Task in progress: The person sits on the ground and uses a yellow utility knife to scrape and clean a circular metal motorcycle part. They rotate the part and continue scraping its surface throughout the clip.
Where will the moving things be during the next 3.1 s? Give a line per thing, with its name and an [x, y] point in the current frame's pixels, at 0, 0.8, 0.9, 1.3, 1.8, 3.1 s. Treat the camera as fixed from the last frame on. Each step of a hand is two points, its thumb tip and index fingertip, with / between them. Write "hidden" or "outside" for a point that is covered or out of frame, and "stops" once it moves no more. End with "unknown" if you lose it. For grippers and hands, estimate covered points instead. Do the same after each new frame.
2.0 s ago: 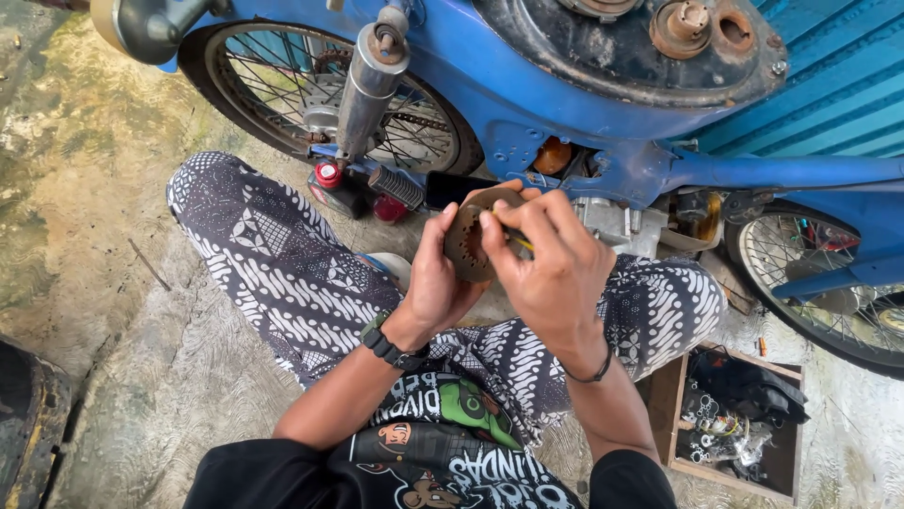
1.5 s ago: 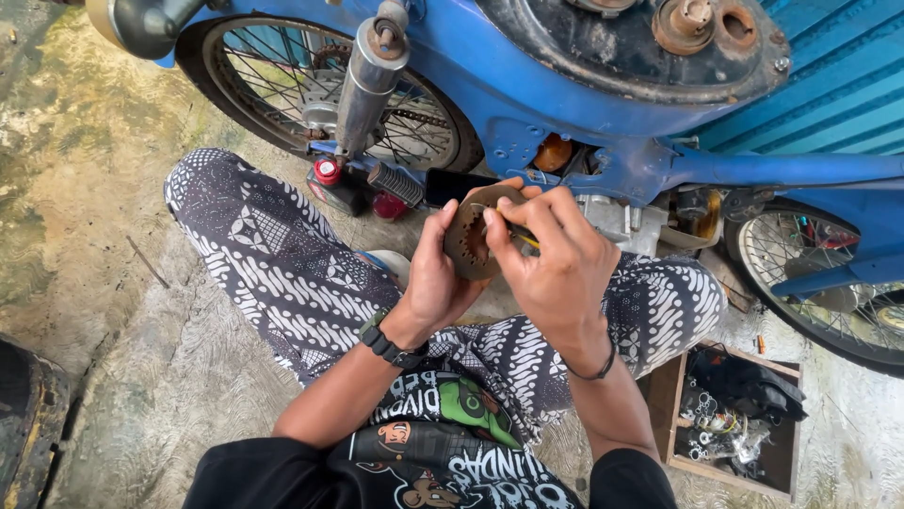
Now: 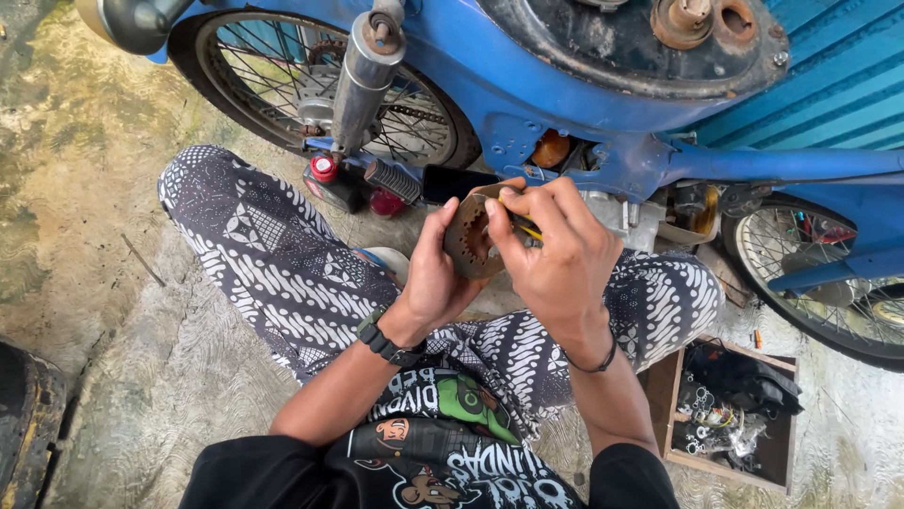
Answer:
yellow utility knife: [524, 226] [505, 246] [518, 234] [523, 230] [520, 237] [514, 244]
right hand: [491, 201]/[505, 205] [469, 222]/[485, 222] [483, 211]/[501, 213] [490, 208]/[506, 207] [485, 215]/[498, 214] [483, 219]/[497, 221]

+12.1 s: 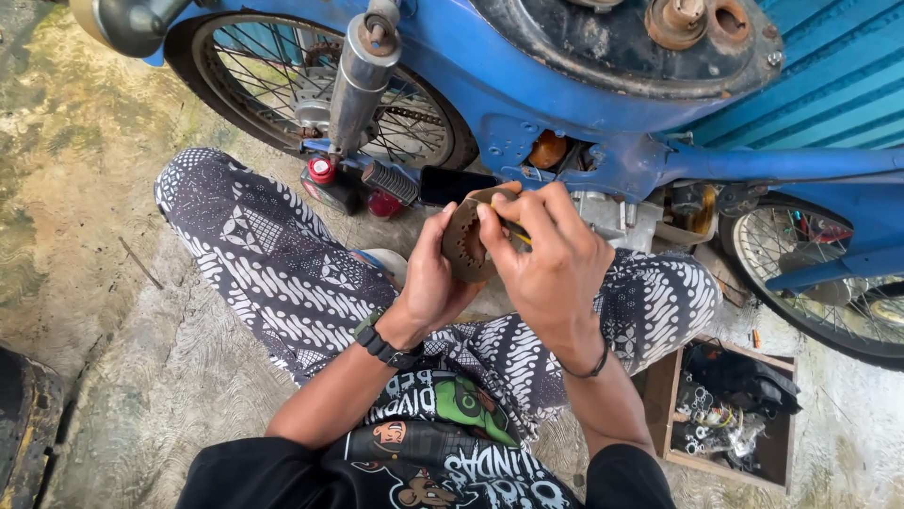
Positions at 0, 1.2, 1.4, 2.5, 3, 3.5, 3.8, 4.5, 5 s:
round rusty metal clutch plate: [482, 233] [479, 236] [480, 236] [478, 236] [494, 248] [499, 211] [500, 190] [512, 200] [518, 204]
yellow utility knife: [517, 232] [500, 250] [510, 236] [514, 241] [619, 245] [613, 223] [607, 208] [561, 140] [588, 93]
left hand: [451, 187]/[486, 220] [449, 191]/[489, 218] [452, 181]/[483, 228] [449, 191]/[504, 192] [445, 214]/[534, 197] [452, 176]/[533, 154] [455, 156]/[534, 138] [472, 164]/[537, 162] [482, 171]/[550, 169]
right hand: [478, 216]/[494, 216] [467, 225]/[484, 226] [476, 217]/[494, 218] [481, 225]/[496, 223] [599, 213]/[602, 213] [596, 197]/[598, 189] [581, 188]/[585, 171] [500, 179]/[537, 109] [525, 143]/[567, 70]

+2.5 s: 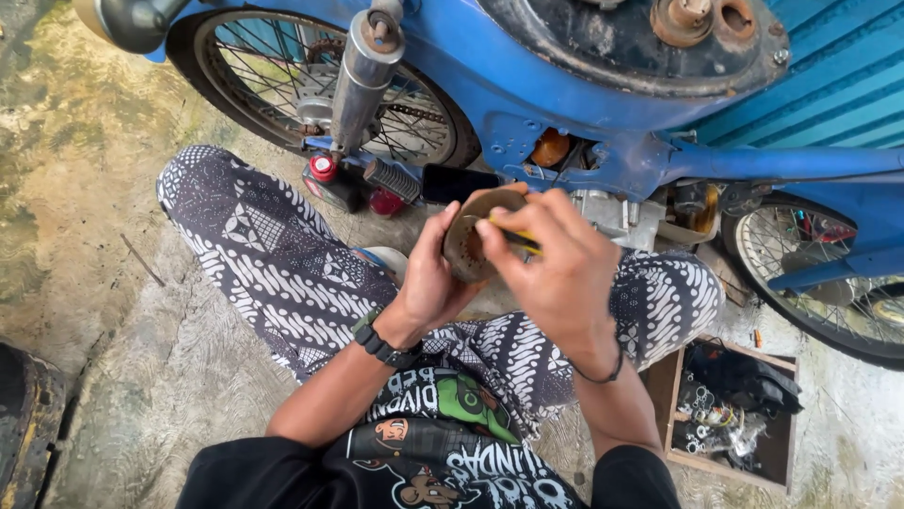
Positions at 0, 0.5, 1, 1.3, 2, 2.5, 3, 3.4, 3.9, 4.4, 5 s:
round rusty metal clutch plate: [484, 235] [500, 247] [506, 210] [507, 189] [519, 199] [525, 203] [523, 194] [530, 215] [513, 221] stops
yellow utility knife: [520, 240] [626, 245] [620, 223] [615, 208] [570, 139] [597, 92] [606, 156] [539, 223] [517, 223] [513, 229] [498, 249]
left hand: [456, 189]/[510, 191] [452, 212]/[542, 196] [459, 174]/[541, 153] [463, 154]/[541, 137] [478, 162]/[545, 161] [489, 170]/[557, 169] [483, 171]/[548, 149] [484, 187]/[560, 164] [480, 194]/[544, 173] [479, 194]/[543, 171] [473, 196]/[537, 171]
right hand: [488, 224]/[502, 221] [607, 213]/[609, 213] [604, 197]/[606, 189] [590, 187]/[594, 170] [508, 177]/[545, 107] [533, 142]/[576, 69] [581, 157]/[575, 118] [550, 247]/[542, 193] [524, 243]/[525, 219] [519, 251]/[517, 225] [508, 266]/[505, 233]

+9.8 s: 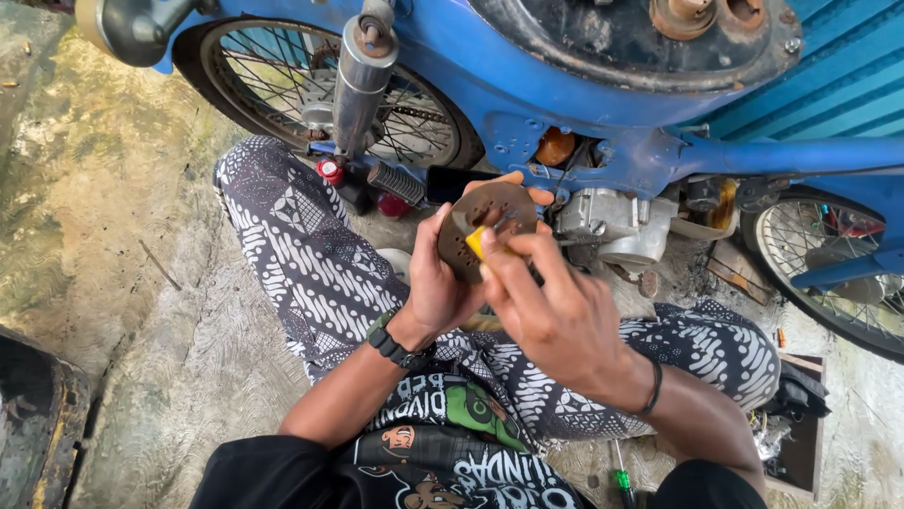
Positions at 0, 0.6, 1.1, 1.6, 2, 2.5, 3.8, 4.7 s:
yellow utility knife: [479, 245] [473, 250] [477, 243] [476, 243] [469, 253] [470, 253] [475, 240] [502, 237]
right hand: [489, 267]/[486, 243] [487, 268]/[486, 245] [492, 262]/[490, 240] [488, 264]/[488, 242] [483, 273]/[482, 248] [482, 272]/[484, 245] [477, 270]/[481, 244] [508, 239]/[503, 214]

